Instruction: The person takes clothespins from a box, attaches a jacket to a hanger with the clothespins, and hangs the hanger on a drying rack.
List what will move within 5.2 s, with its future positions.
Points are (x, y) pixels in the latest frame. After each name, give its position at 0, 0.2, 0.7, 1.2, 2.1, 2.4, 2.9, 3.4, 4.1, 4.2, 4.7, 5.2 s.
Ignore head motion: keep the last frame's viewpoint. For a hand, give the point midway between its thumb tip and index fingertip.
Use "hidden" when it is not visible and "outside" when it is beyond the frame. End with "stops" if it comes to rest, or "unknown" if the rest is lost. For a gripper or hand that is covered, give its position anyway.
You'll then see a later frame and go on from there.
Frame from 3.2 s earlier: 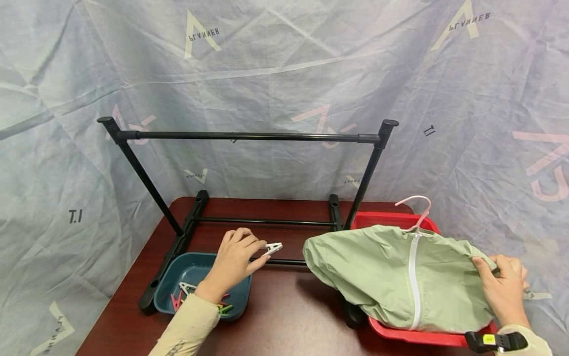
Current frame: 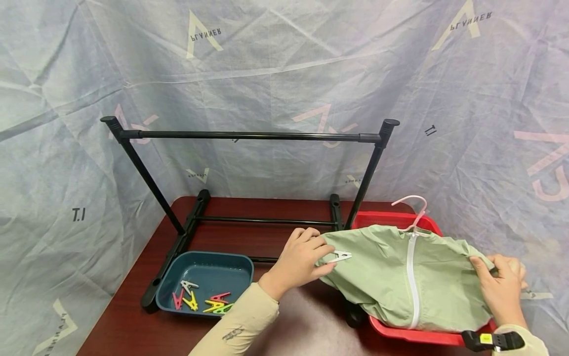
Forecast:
white clothespin: (342, 256) (347, 257) (359, 261) (366, 262) (383, 258) (388, 257) (396, 255) (409, 254) (416, 249) (418, 248) (422, 242) (425, 237)
left hand: (335, 257) (340, 257) (353, 262) (360, 263) (374, 257) (380, 255) (389, 253) (400, 253) (409, 247) (410, 246) (413, 239) (416, 233)

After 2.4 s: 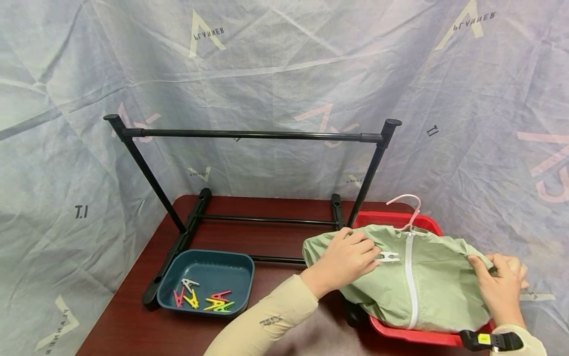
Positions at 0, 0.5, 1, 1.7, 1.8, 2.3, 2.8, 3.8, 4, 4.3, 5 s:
white clothespin: (389, 257) (397, 255) (409, 254) (417, 249) (419, 248) (423, 242) (426, 237) hidden hidden hidden hidden
left hand: (380, 255) (390, 253) (401, 253) (410, 247) (411, 246) (414, 239) (417, 233) (420, 241) (425, 245) (433, 247) (424, 238)

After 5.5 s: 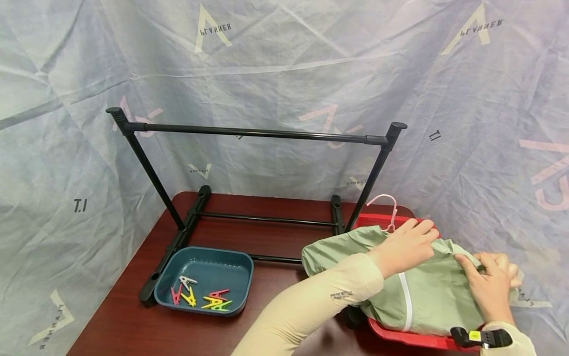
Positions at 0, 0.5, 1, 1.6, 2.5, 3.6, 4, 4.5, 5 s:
left hand: (427, 254) (429, 248) (434, 249) (422, 241) (419, 238) (424, 248) (417, 250) (407, 252) (389, 247)

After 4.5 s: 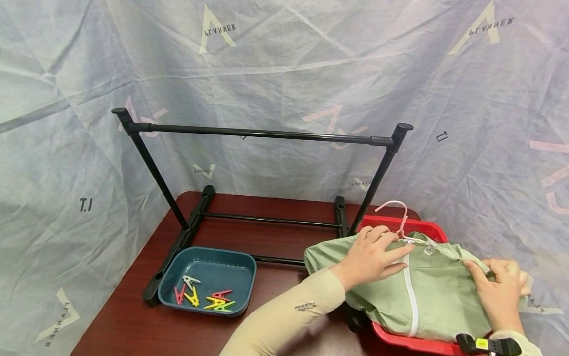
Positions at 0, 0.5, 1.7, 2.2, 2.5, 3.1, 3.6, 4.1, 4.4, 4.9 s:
left hand: (412, 256) (394, 250) (338, 237) (323, 238) (313, 238) (294, 240) (275, 241) (258, 241) (251, 243) (241, 251)

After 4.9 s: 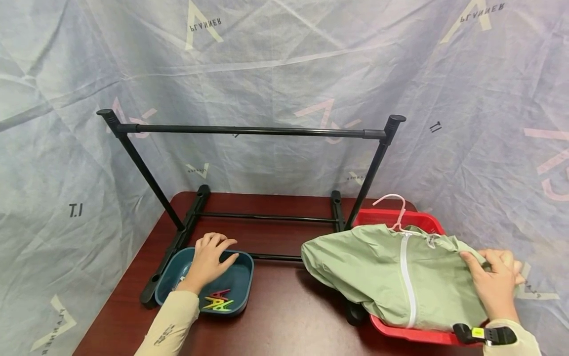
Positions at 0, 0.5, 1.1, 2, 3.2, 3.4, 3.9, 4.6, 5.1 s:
yellow clothespin: (214, 303) (214, 303) (214, 303) (214, 303) (214, 301) (213, 301) (211, 296) (212, 287) (213, 281)
left hand: (237, 250) (227, 260) (221, 272) (217, 292) (208, 305) (206, 306) (203, 302) (203, 291) (204, 287)

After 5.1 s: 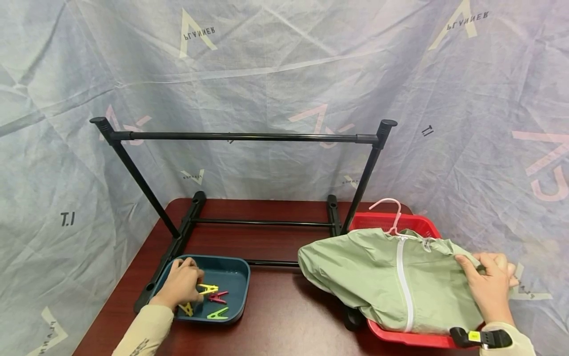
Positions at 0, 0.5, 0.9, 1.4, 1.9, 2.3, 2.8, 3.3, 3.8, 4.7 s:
yellow clothespin: (209, 289) (212, 285) (216, 280) (223, 271) (231, 264) (235, 260) (243, 254) (247, 251) (254, 247) (267, 243)
left hand: (200, 295) (204, 288) (210, 282) (216, 274) (223, 269) (228, 265) (235, 258) (240, 255) (247, 251) (260, 246)

